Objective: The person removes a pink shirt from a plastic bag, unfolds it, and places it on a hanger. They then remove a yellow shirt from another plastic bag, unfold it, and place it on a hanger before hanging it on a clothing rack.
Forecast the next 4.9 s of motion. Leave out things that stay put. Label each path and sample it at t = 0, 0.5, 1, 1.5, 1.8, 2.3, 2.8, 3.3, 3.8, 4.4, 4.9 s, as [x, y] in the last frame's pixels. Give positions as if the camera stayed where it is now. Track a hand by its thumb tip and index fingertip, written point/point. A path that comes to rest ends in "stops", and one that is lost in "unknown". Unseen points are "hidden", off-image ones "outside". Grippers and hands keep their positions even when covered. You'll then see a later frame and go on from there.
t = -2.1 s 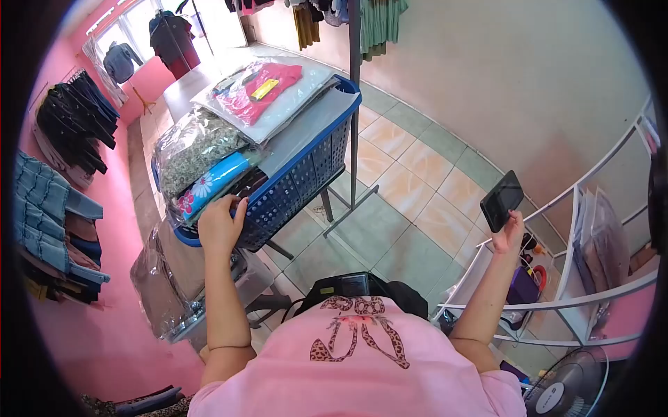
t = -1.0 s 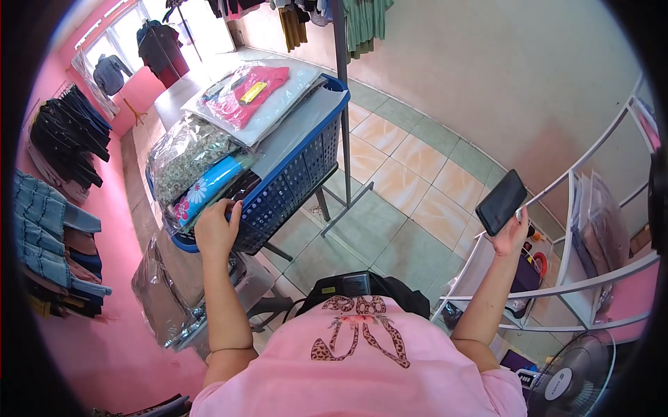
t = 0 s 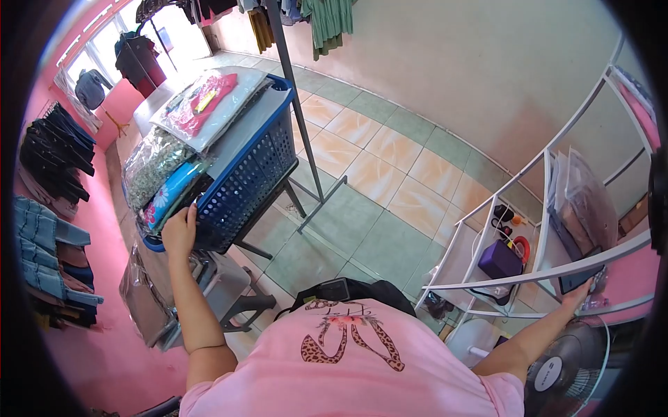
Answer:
black smartphone: [579, 277] [580, 247] [579, 248] [580, 252] hidden hidden hidden hidden hidden hidden hidden
left hand: [192, 205]/[191, 218] [192, 203]/[191, 219] [192, 202]/[190, 217] [192, 238]/[190, 227] [253, 345]/[255, 338] outside [194, 396]/[192, 394] [185, 406]/[186, 406] [116, 339]/[117, 334] [94, 262]/[95, 257] [89, 219]/[92, 216]
right hand: [594, 277]/[588, 269] [597, 248]/[592, 244] [597, 257]/[594, 255] [536, 310]/[540, 309] [462, 297]/[466, 295] [320, 283]/[318, 280] [152, 313]/[147, 308] [158, 334]/[158, 330] [125, 303]/[122, 292] [125, 290]/[129, 285] [114, 248]/[118, 243]

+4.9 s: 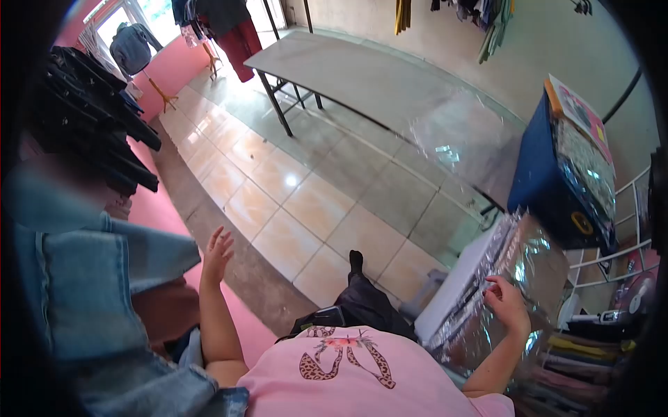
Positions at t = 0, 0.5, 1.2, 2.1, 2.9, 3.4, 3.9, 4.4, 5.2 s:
pink printed T-shirt: [584, 117] [584, 117] [584, 117] [575, 100] [447, 13] [364, 72] [370, 81] [372, 79] [374, 68]
translucent plastic garment bag: [581, 115] [581, 115] [581, 115] [574, 101] [446, 12] [362, 72] [369, 80] [370, 80] [373, 69]
left hand: [221, 236]/[222, 228] [246, 232]/[245, 231] [297, 77]/[298, 69] [348, 87]/[341, 75] [345, 86]/[343, 78] [316, 62]/[320, 62] [327, 74]/[333, 67] [329, 77]/[337, 75] [338, 84]/[348, 73]
right hand: [485, 294]/[488, 281] [423, 125]/[427, 118] [420, 130]/[426, 123] [566, 110]/[572, 112] [462, 16]/[462, 15] [396, 87]/[395, 81] [386, 102]/[396, 95] [390, 83]/[397, 74] [361, 84]/[369, 73]

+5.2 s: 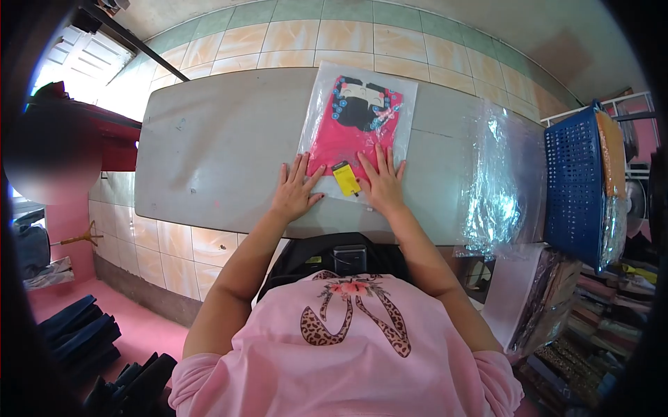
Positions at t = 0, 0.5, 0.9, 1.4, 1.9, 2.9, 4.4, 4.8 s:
pink printed T-shirt: [358, 127] [355, 132] [358, 135] [364, 138] [368, 137] [352, 178] [402, 155] [402, 155]
translucent plastic garment bag: [357, 131] [353, 137] [356, 141] [366, 143] [371, 143] [356, 174] [270, 166] [336, 166]
left hand: [320, 195]/[322, 166] [358, 215]/[367, 205] [357, 206]/[358, 202] [324, 200]/[324, 196] [337, 207]/[333, 201] [306, 156]/[305, 131] [215, 181]/[220, 174] [292, 170]/[319, 135]
right hand: [361, 180]/[364, 154] [380, 212]/[381, 208] [385, 212]/[386, 209] [406, 207]/[406, 204] [379, 216]/[377, 208] [387, 189]/[395, 175] [309, 172]/[311, 152] [347, 151]/[343, 134]

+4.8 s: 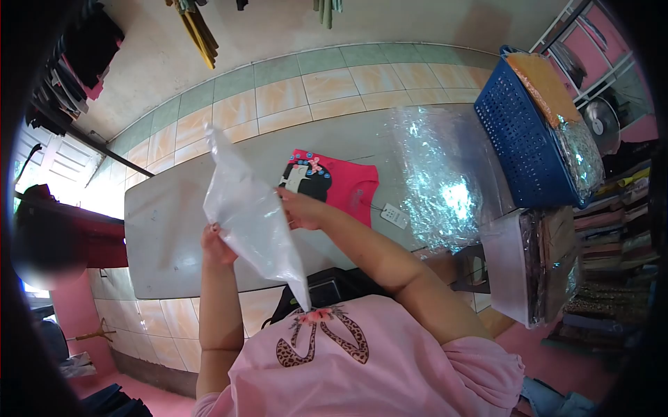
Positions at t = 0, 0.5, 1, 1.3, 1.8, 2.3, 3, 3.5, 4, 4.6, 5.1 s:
pink printed T-shirt: [334, 188] [334, 188] [325, 194] [319, 208] [321, 227] [290, 265] [263, 241] [165, 314] [234, 247] [245, 233] [245, 233]
translucent plastic garment bag: [250, 217] [439, 164] [463, 178] [463, 178] [459, 170] stops
left hand: [216, 228]/[232, 198] [406, 208]/[408, 200] [310, 214]/[299, 197] [325, 248]/[308, 245] [304, 225]/[293, 194] [277, 231]/[274, 196] [187, 216]/[183, 209] [87, 334]/[83, 319] [176, 215]/[161, 198] [217, 250]/[201, 233] [161, 267]/[150, 257]
right hand: [270, 203]/[270, 191] [470, 148]/[468, 135] [446, 171]/[453, 154] [448, 165]/[455, 150] [364, 204]/[364, 197] [263, 269]/[257, 264] [262, 268]/[263, 244] [213, 377]/[225, 356] [238, 193]/[231, 169] [262, 225]/[255, 200] [29, 171]/[35, 149]

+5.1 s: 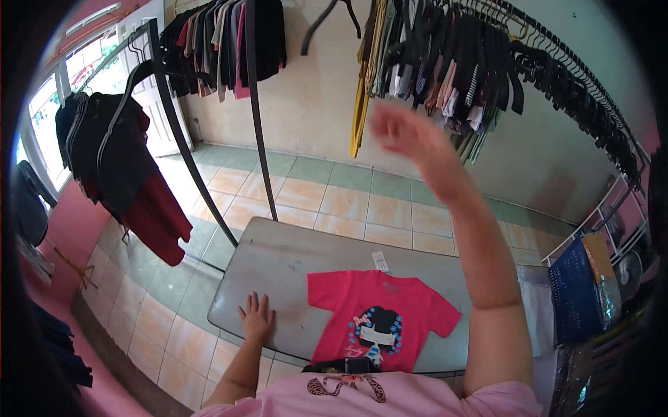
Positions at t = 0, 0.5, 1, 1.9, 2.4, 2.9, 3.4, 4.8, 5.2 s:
pink printed T-shirt: [380, 321] [380, 321] [380, 321] [377, 326] [382, 322] [376, 325] [368, 332] [357, 328] [359, 327]
black clothes hanger: [336, 8] outside [288, 159] [460, 286] [415, 278] [400, 290] [389, 294] [364, 288] [359, 310]
left hand: [274, 313]/[266, 297] [270, 314]/[264, 299] [270, 313]/[264, 298] [376, 275]/[369, 274] [383, 278]/[378, 277] [373, 295]/[363, 295] [363, 296]/[354, 297] [331, 290]/[325, 292] [344, 312]/[337, 299]
right hand: [389, 131]/[375, 112] [320, 22]/[325, 26] [323, 194]/[325, 174] [464, 295]/[466, 299] [418, 284]/[421, 285] [407, 283]/[403, 285] [392, 311]/[388, 310] [399, 310]/[392, 299] [392, 309]/[383, 307]

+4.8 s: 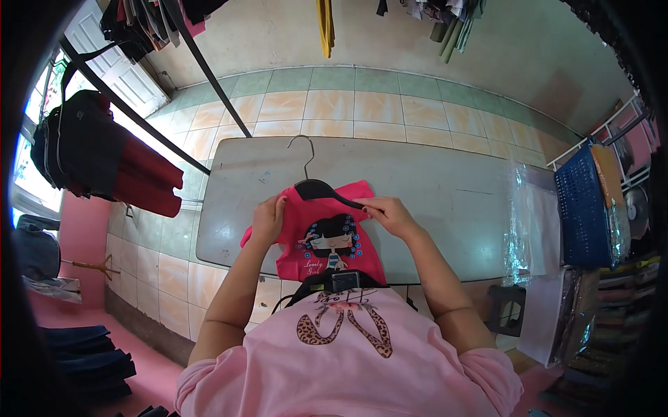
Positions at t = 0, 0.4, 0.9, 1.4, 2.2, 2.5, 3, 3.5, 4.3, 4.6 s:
pink printed T-shirt: [328, 236] [338, 229] [327, 229] [320, 224] [309, 236] [273, 270] [229, 272] [151, 379] outside outside
black clothes hanger: [314, 189] [308, 216] [287, 213] [273, 211] [295, 199] [313, 197] [302, 185] [282, 248] [318, 301] [284, 294]
left hand: [285, 197]/[283, 200] [299, 220]/[291, 207] [284, 214]/[276, 209] [262, 214]/[259, 211] [293, 203]/[279, 200] [294, 205]/[283, 198] [240, 201]/[223, 183] [259, 247]/[247, 239] [289, 312]/[277, 301] [260, 310]/[249, 302]
right hand: [365, 212]/[356, 199] [357, 211]/[347, 210] [340, 213]/[331, 211] [375, 189]/[359, 182] [342, 180]/[342, 167] [306, 166]/[304, 167] [313, 130]/[306, 133] [295, 211]/[279, 198] [316, 300]/[309, 290] [312, 291]/[310, 286]

